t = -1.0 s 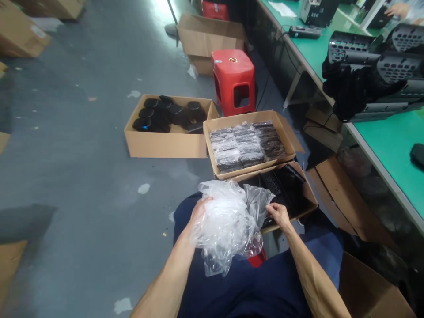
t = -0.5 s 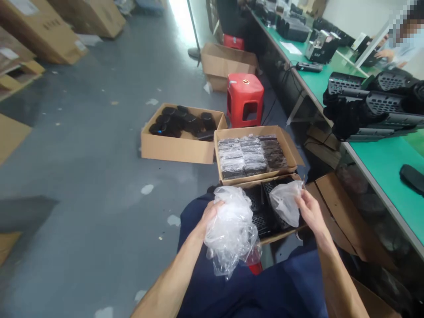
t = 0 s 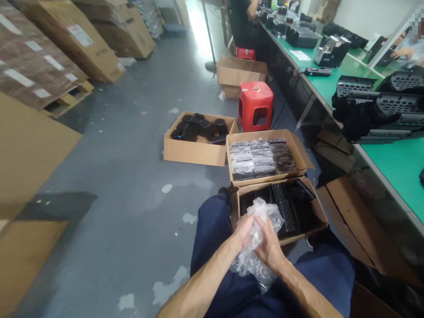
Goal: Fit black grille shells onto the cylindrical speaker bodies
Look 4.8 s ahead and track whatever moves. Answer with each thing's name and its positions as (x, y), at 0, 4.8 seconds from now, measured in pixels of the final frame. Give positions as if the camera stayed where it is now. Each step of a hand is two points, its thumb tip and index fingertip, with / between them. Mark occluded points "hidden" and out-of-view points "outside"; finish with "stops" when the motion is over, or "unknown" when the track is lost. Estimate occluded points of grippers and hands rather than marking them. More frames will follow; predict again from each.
right hand: (251, 245)/(253, 217) outside

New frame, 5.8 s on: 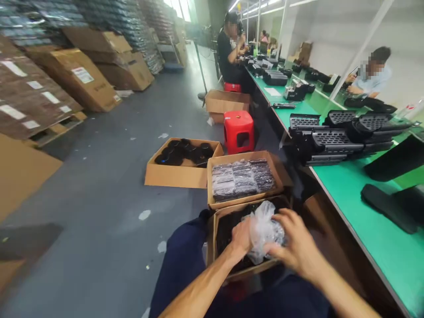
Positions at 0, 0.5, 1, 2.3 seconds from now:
bundle of clear plastic bags: (264, 231) (254, 250) (245, 275) outside
left hand: (254, 233)/(255, 229) (249, 257)/(252, 239) (242, 278)/(249, 269) outside/(252, 291)
right hand: (277, 232)/(282, 212) (269, 247)/(264, 242) (251, 270)/(251, 252) outside/(241, 313)

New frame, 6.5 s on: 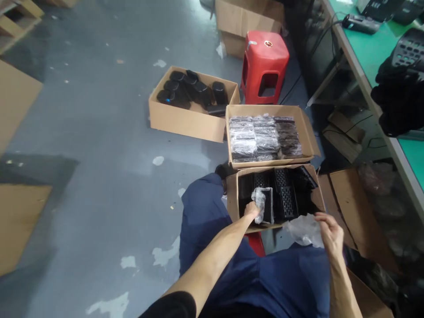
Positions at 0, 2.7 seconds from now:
crumpled clear plastic bags: (305, 231) (284, 205)
left hand: (261, 201)/(260, 202) (247, 179)/(246, 174)
right hand: (321, 223)/(315, 222) (299, 198)/(306, 206)

